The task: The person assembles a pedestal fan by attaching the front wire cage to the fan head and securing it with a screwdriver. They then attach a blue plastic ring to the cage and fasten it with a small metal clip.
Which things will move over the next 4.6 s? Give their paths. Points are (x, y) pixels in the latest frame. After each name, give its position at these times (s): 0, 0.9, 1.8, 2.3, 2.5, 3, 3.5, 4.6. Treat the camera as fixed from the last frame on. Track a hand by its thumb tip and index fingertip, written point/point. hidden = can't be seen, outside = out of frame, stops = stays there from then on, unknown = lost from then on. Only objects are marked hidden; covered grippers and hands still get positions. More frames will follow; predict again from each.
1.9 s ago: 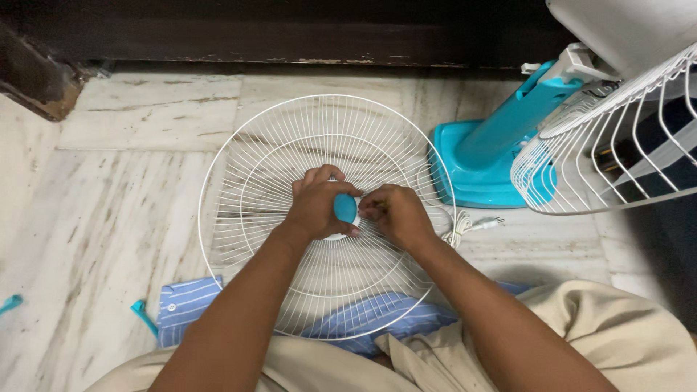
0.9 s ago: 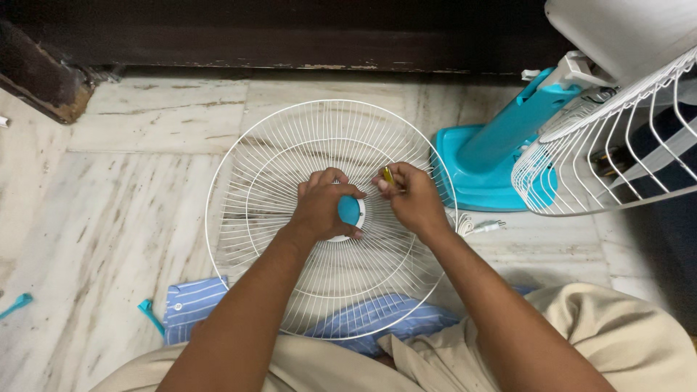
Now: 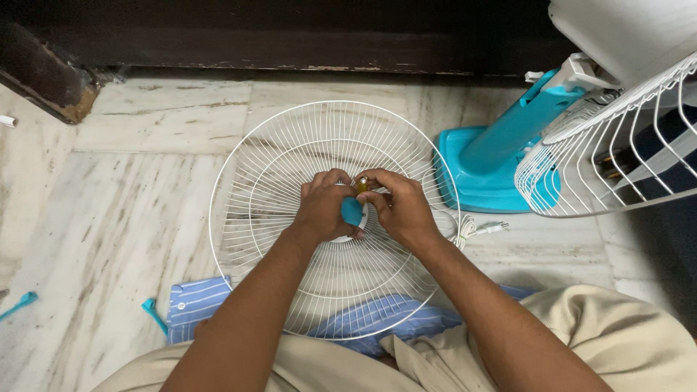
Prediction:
yellow-handled screwdriver: (363, 186) (374, 187) (388, 185) (394, 178) (395, 185) (373, 207) (366, 213) (370, 180)
left hand: (361, 244)/(362, 200) (358, 228)/(356, 200) (359, 186)/(361, 191) (361, 197)/(359, 187) (355, 238)/(359, 193) stops
right hand: (361, 196)/(358, 177) (361, 191)/(366, 184) (362, 189)/(361, 186) (370, 181)/(371, 183) (376, 191)/(378, 190) (366, 218)/(369, 213) (371, 222)/(364, 213) (362, 190)/(363, 168)

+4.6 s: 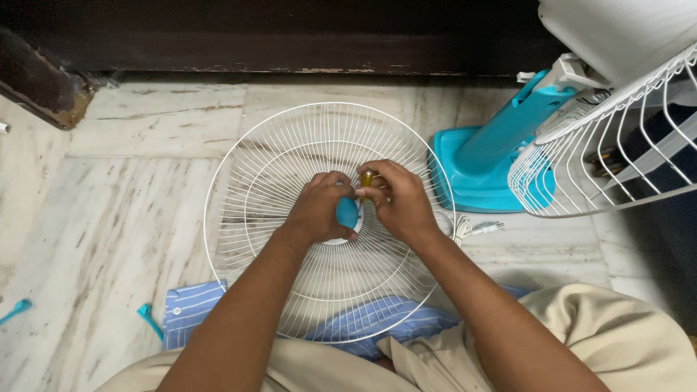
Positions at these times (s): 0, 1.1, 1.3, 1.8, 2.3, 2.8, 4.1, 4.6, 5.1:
yellow-handled screwdriver: (366, 182) (356, 190) (357, 189) (357, 191) (355, 193) hidden (356, 203) hidden hidden
right hand: (357, 192)/(359, 170) (351, 202)/(346, 182) (353, 202)/(347, 183) (352, 203)/(346, 183) (352, 204)/(344, 185) (349, 215)/(328, 195) (362, 204)/(338, 181) (357, 203)/(346, 184) (351, 202)/(346, 184)

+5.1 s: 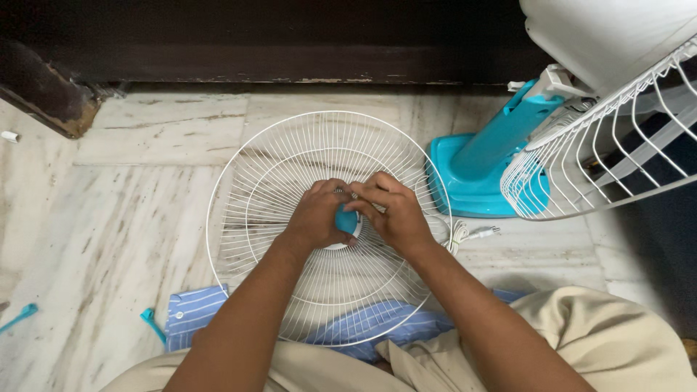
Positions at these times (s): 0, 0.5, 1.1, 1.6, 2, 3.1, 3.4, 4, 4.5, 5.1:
white wire front cage with blue cap: (330, 225) (330, 225) (330, 225) (330, 224) (331, 225) (333, 224) (333, 223) (333, 225) (318, 214) (287, 202)
yellow-handled screwdriver: hidden hidden (358, 209) (357, 207) (365, 203) (369, 198) (374, 196) (371, 199) (429, 252) (465, 257)
left hand: (352, 248)/(355, 205) (352, 248)/(354, 204) (352, 248)/(356, 204) (352, 249)/(356, 201) (352, 248)/(355, 205) (343, 223)/(355, 208) (343, 241)/(352, 207) (343, 267)/(346, 220) (326, 245)/(323, 226) (304, 229)/(300, 212)
right hand: (350, 207)/(346, 190) (351, 204)/(343, 191) (354, 199)/(344, 187) (354, 199)/(344, 179) (360, 197)/(361, 183) (361, 199)/(361, 193) (365, 196)/(362, 176) (354, 201)/(364, 188) (421, 245)/(430, 230) (476, 246)/(481, 230)

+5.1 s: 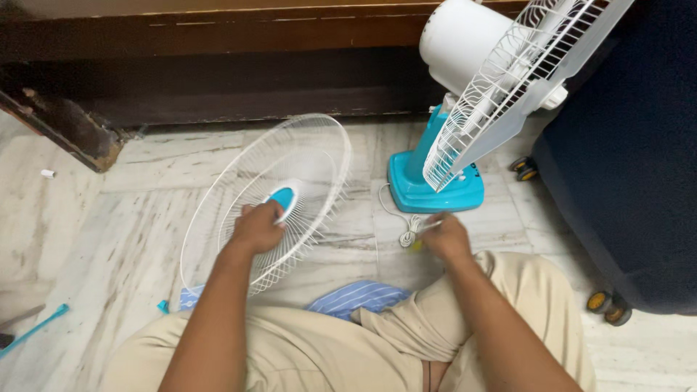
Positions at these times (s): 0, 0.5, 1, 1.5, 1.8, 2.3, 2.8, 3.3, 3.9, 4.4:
white wire front cage with blue cap: (270, 205) (156, 182) (149, 227) (129, 253) (134, 246) (130, 239) (129, 240) (118, 244) (66, 260) outside
yellow-handled screwdriver: (417, 245) (422, 267) stops
blue and white fan body: (474, 109) (474, 109) (474, 109) (459, 115) (461, 113) (467, 113) (487, 115) (419, 133) (348, 172) (330, 190)
left hand: (284, 226)/(281, 213) (203, 174)/(202, 158) (146, 179)/(147, 162) (95, 210)/(100, 191) (106, 209)/(110, 190) (107, 209)/(112, 190) (109, 214)/(116, 194) (101, 221)/(111, 199) (65, 235)/(78, 211) outside
right hand: (425, 236)/(429, 223) (440, 207)/(444, 210) (475, 168)/(445, 170) (460, 151)/(451, 141) (461, 148)/(455, 146) (467, 143)/(462, 139) (493, 130)/(496, 117) (470, 153)/(464, 145) (410, 165)/(401, 167) (391, 177)/(383, 178)

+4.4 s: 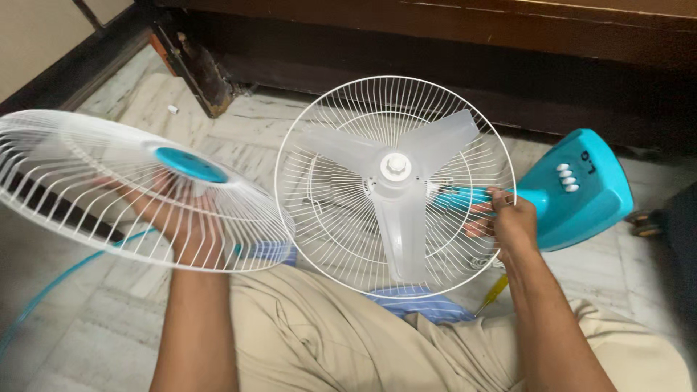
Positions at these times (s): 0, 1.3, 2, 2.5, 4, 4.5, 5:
white wire front cage with blue cap: (147, 187) (189, 173) (363, 147) (369, 161) (397, 167) (388, 174) (388, 174)
blue and white fan body: (430, 189) (435, 187) (462, 202) stops
left hand: (149, 166)/(160, 148) (319, 136)/(332, 118) (333, 140)/(354, 118) (261, 136)/(274, 125) (318, 151)/(280, 147) (184, 217)/(162, 219) (194, 371)/(187, 367)
right hand: (499, 192)/(487, 191) (496, 191)/(522, 183) (498, 161)/(495, 157) (509, 158)/(507, 154) (518, 166)/(517, 160) (558, 161)/(557, 159) (541, 158)/(531, 162)

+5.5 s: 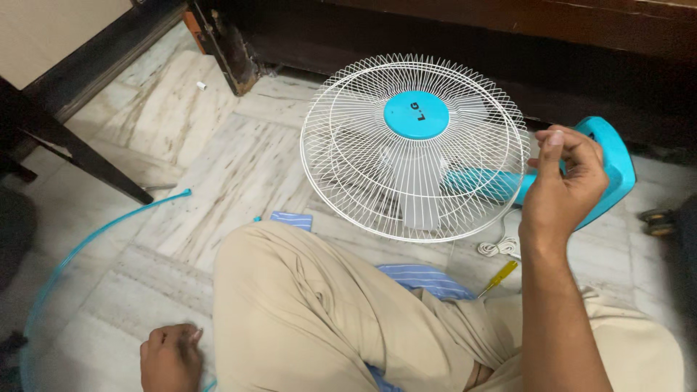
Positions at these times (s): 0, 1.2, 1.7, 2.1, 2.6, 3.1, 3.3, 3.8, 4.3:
blue plastic ring strip: (209, 384) (323, 3) (214, 161) (139, 95) outside (435, 6) (429, 48) (438, 64) (335, 113)
left hand: (195, 338)/(191, 330) outside unknown
right hand: (554, 133)/(543, 138) (333, 102)/outside outside outside outside (593, 184)/(586, 179) (586, 185)/(590, 176) (551, 159)/(552, 159) (538, 174)/(535, 177)

